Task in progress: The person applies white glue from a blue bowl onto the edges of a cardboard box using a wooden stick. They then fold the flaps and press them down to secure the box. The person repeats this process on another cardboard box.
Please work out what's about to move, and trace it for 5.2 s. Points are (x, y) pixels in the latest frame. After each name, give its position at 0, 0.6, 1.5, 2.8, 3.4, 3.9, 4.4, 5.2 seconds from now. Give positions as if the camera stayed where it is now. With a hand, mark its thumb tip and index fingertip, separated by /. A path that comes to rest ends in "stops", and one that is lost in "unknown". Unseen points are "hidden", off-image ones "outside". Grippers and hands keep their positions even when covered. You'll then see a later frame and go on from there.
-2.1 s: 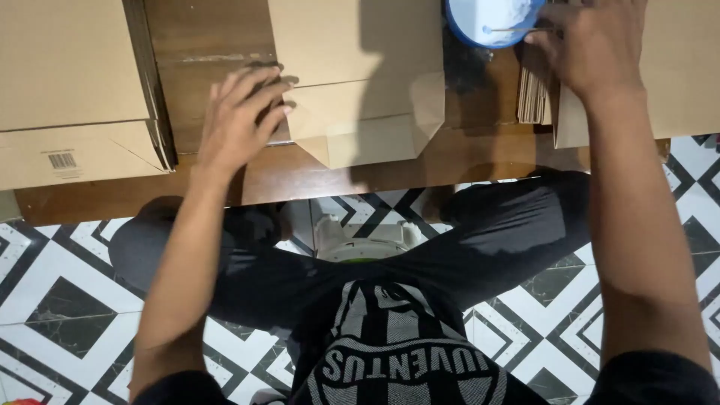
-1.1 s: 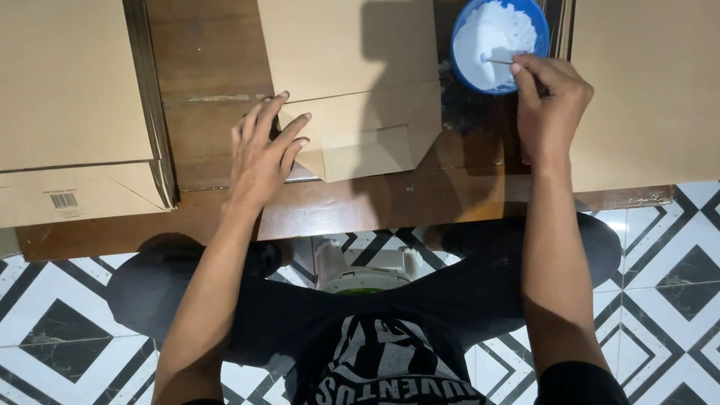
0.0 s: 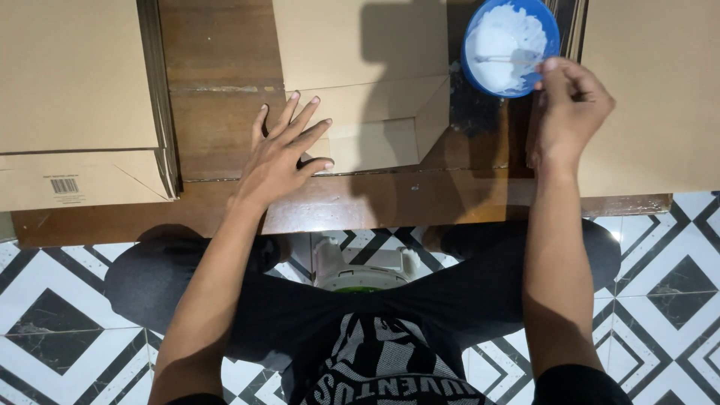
wooden glue stick: (510, 58) (548, 38) (443, 134) (389, 174) (387, 179) (389, 175) (392, 175) (442, 154)
left hand: (332, 167)/(329, 123) (338, 168)/(333, 124) (341, 168)/(339, 132) (343, 169)/(340, 140) stops
right hand: (547, 61)/(544, 61) (605, 57)/(598, 61) (478, 141)/(476, 142) (403, 196)/(403, 206) (396, 203)/(400, 209) (398, 203)/(401, 207) (402, 201)/(405, 204) (450, 179)/(452, 188)

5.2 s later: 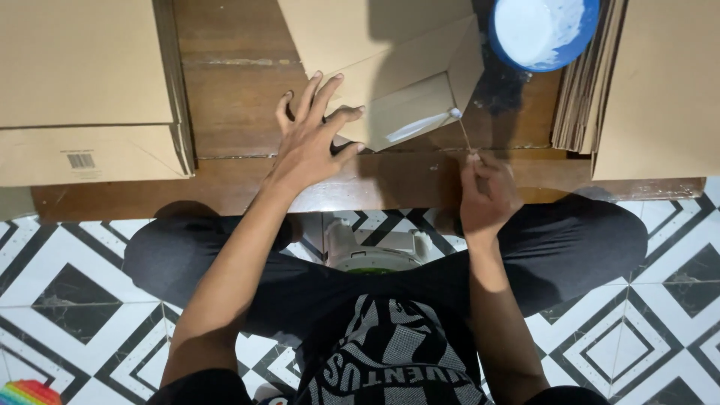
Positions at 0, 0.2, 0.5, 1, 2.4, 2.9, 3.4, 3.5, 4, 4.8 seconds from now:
wooden glue stick: (464, 133) (420, 151) (427, 150) (391, 160) (432, 148) (463, 132) (426, 146) (456, 136) (402, 159) (427, 149)
left hand: (362, 150)/(358, 119) (362, 149)/(360, 119) (363, 148)/(360, 119) (362, 148)/(360, 119) (362, 149)/(360, 119) (362, 148)/(360, 119) (362, 149)/(360, 119) (361, 148)/(359, 119) (363, 148)/(359, 119) (365, 144)/(344, 130)
right hand: (472, 160)/(473, 168) (422, 180)/(426, 190) (432, 176)/(434, 180) (398, 189)/(404, 190) (443, 173)/(446, 178) (473, 158)/(473, 163) (428, 171)/(433, 179) (465, 156)/(464, 167) (414, 182)/(419, 187) (441, 175)/(442, 181)

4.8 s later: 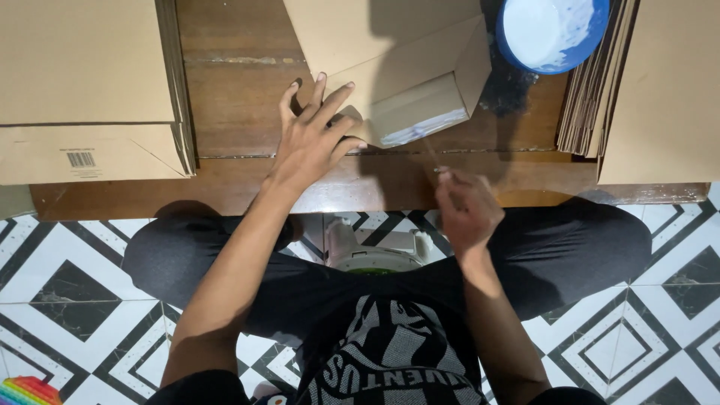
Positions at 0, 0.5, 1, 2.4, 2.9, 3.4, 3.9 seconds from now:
flat brown cardboard box: (390, 56) (389, 55) (390, 56) (388, 57) (354, 59) stops
wooden glue stick: (430, 151) (439, 146) (442, 151) (472, 128) (477, 100) (450, 116) (447, 118)
left hand: (368, 145)/(346, 130) (365, 139)/(354, 127) (367, 141)/(355, 127) (361, 149)/(348, 134) (335, 107)/(321, 87) (334, 106)/(327, 85) (334, 106)/(327, 85)
right hand: (444, 177)/(445, 183) (450, 172)/(452, 181) (452, 174)/(455, 184) (487, 152)/(483, 165) (509, 112)/(513, 106) (476, 128)/(475, 123) (471, 132)/(470, 123)

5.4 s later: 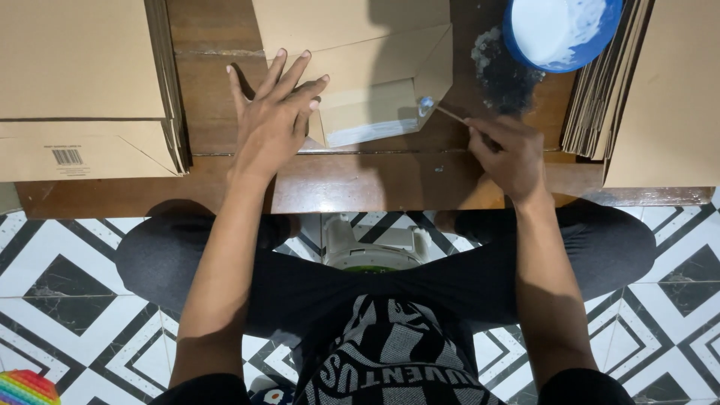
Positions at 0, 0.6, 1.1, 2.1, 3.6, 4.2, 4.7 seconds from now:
wooden glue stick: (450, 114) (461, 107) (559, 44) (566, 46) (460, 104) (461, 97) (455, 100)
left hand: (309, 107)/(326, 83) (307, 109)/(327, 83) (317, 105)/(332, 80) (322, 102)/(330, 85) (332, 136)/(328, 94) (318, 150)/(325, 94) (316, 151)/(325, 93)
right hand: (472, 130)/(467, 120) (486, 124)/(477, 117) (592, 56)/(590, 52) (603, 64)/(597, 60) (486, 117)/(485, 112) (488, 111)/(484, 107) (480, 110)/(481, 104)

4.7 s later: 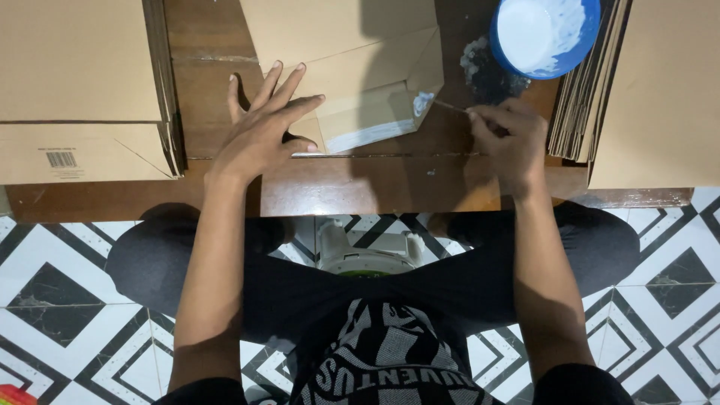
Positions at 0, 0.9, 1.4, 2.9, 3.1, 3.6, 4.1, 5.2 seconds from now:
right hand: (472, 114)/(472, 109) (460, 115)/(455, 112) (469, 112)/(465, 110) (476, 112)/(472, 108) (481, 117)/(476, 112) (470, 122)/(468, 118) (466, 112)/(464, 105) (481, 117)/(480, 110)

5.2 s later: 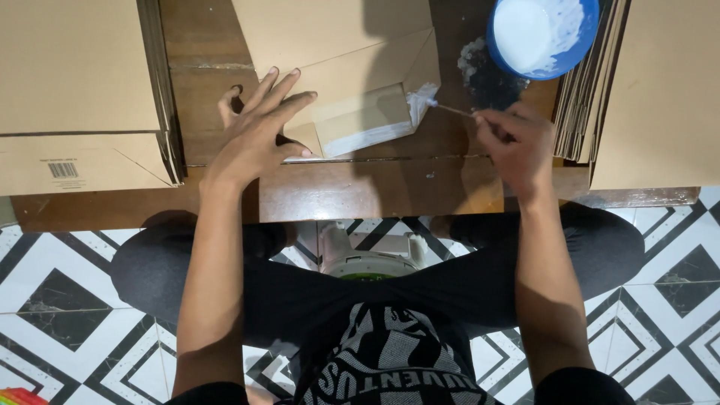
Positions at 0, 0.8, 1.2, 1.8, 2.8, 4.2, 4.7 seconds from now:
flat brown cardboard box: (339, 62) (338, 61) (338, 62) (337, 62) (316, 44) (317, 36) (314, 37)
wooden glue stick: (452, 109) (442, 117) (438, 114) (489, 90) (557, 45) (406, 123) (401, 126)
left hand: (306, 160)/(314, 97) (303, 156)/(313, 102) (304, 156)/(313, 104) (306, 155)/(312, 104) (332, 161)/(341, 123) (347, 137)/(350, 124) (346, 139)/(347, 126)
right hand: (479, 119)/(478, 111) (468, 121)/(467, 118) (463, 119)/(459, 114) (526, 105)/(525, 103) (601, 68)/(583, 64) (430, 135)/(430, 129) (422, 140)/(422, 138)

